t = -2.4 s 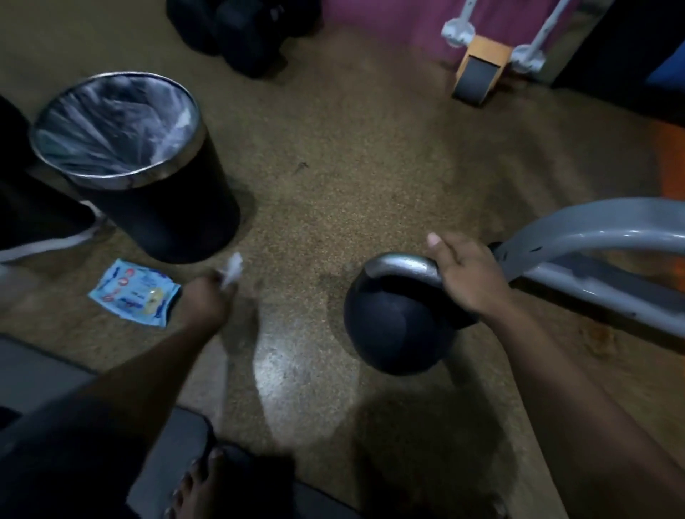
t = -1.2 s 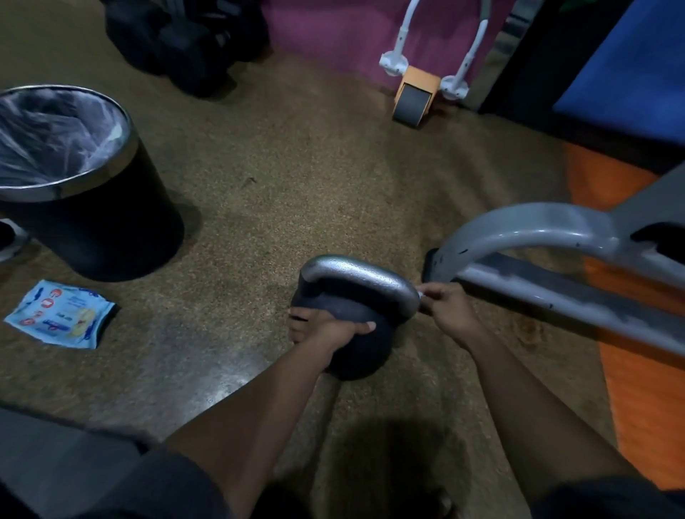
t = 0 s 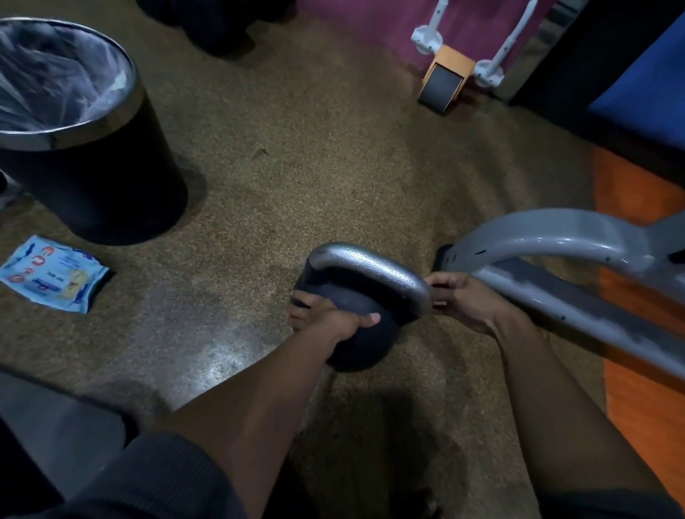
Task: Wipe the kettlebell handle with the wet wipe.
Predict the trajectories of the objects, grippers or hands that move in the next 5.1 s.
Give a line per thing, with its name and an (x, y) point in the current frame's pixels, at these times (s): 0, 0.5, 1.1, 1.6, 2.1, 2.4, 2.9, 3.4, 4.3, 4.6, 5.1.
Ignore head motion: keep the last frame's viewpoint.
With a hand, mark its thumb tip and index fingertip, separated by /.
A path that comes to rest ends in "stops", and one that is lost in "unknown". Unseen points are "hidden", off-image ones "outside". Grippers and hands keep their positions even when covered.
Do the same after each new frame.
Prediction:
white wet wipe: hidden hidden (419, 322) (419, 327) (405, 332) (409, 330) (398, 334) (398, 326) (392, 316) (392, 315) (398, 313)
right hand: (420, 297)/(412, 294) (430, 302)/(420, 295) (424, 310)/(416, 296) (423, 319)/(415, 305) (404, 336)/(404, 330) (409, 328)/(408, 318) (404, 333)/(405, 325) (405, 328)/(406, 321) (395, 319)/(391, 317) (393, 319)/(393, 315) (400, 317)/(402, 311)

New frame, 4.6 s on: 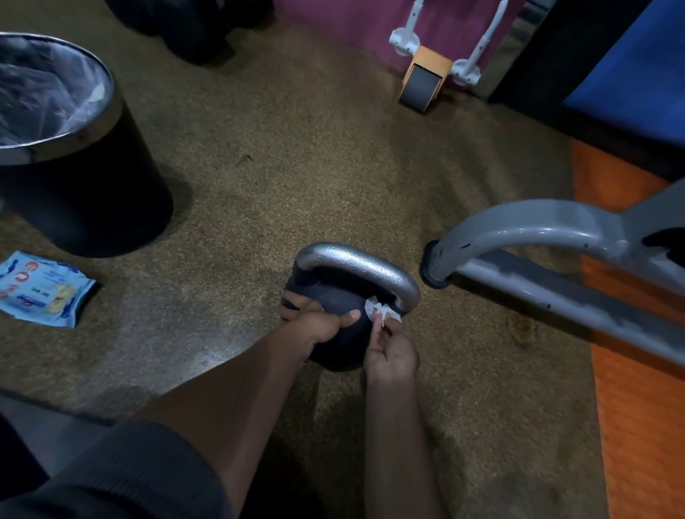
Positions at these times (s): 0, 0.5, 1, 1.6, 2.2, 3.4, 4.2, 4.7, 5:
white wet wipe: (381, 311) (387, 309) (386, 310) (396, 315) (396, 320) (409, 319) (410, 315) (419, 311) (412, 314)
right hand: (382, 315)/(381, 311) (389, 313)/(390, 307) (383, 312)/(385, 307) (398, 319)/(404, 315) (400, 322)/(407, 312) (408, 319)/(411, 309) (411, 318)/(414, 304) (420, 315)/(418, 301) (414, 312)/(411, 302)

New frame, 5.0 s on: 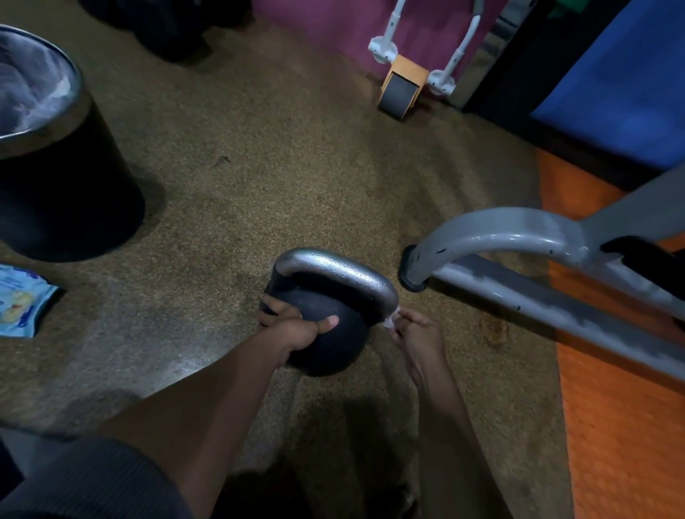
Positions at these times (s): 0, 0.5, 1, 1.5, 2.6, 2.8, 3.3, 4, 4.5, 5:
white wet wipe: (391, 319) (402, 304) (396, 287) (366, 297) (367, 304) (368, 299) (399, 292) (366, 297) (381, 294) (398, 291)
right hand: (393, 317)/(390, 307) (399, 301)/(390, 291) (390, 292)/(379, 289) (382, 296)/(372, 298) (374, 295)/(365, 298) (387, 291)/(379, 296) (393, 291)/(383, 294) (384, 297)/(372, 296) (396, 295)/(381, 293) (398, 293)/(386, 284)

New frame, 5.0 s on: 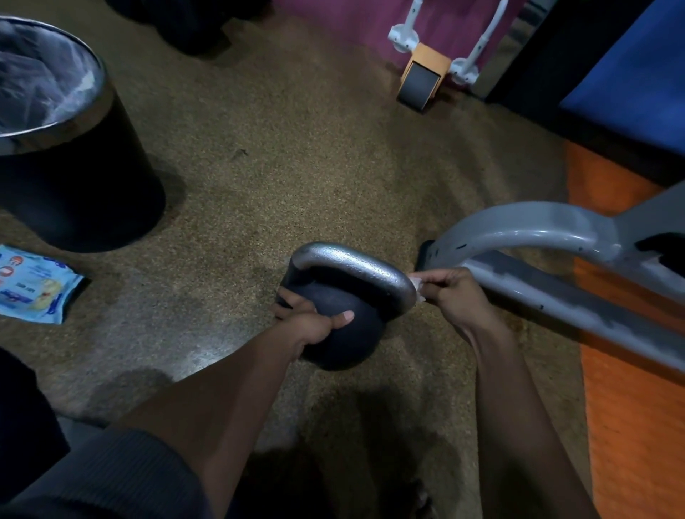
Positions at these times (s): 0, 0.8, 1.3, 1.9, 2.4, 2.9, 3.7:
white wet wipe: (415, 287) (419, 303) (418, 303) (410, 314) (405, 319) (405, 315) (393, 312)
right hand: (415, 289)/(403, 279) (415, 296)/(414, 282) (421, 300)/(417, 288) (412, 312)/(411, 300) (409, 318)/(410, 308) (406, 315)/(418, 309) (398, 313)/(409, 312)

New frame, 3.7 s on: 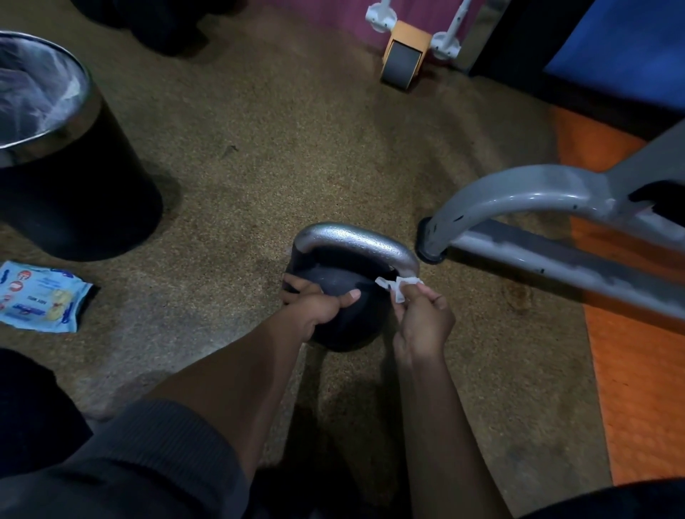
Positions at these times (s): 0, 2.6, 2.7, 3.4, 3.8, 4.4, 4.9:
white wet wipe: (398, 286) hidden (394, 283) (411, 284) stops

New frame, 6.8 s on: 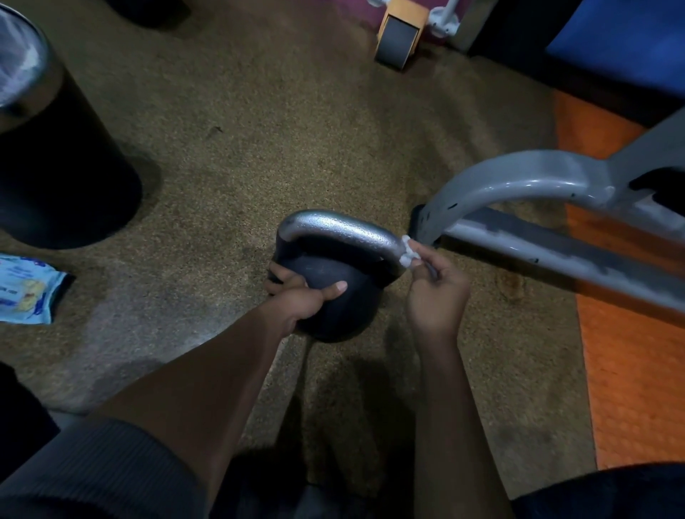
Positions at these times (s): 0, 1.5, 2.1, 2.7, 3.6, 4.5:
white wet wipe: (409, 254) (417, 259) (404, 244) (379, 257) (379, 260) (403, 235)
right hand: (415, 261)/(410, 241) (421, 253)/(407, 241) (400, 248)/(387, 255) (396, 246)/(382, 253) (394, 248)/(378, 257) (406, 235)/(389, 233)

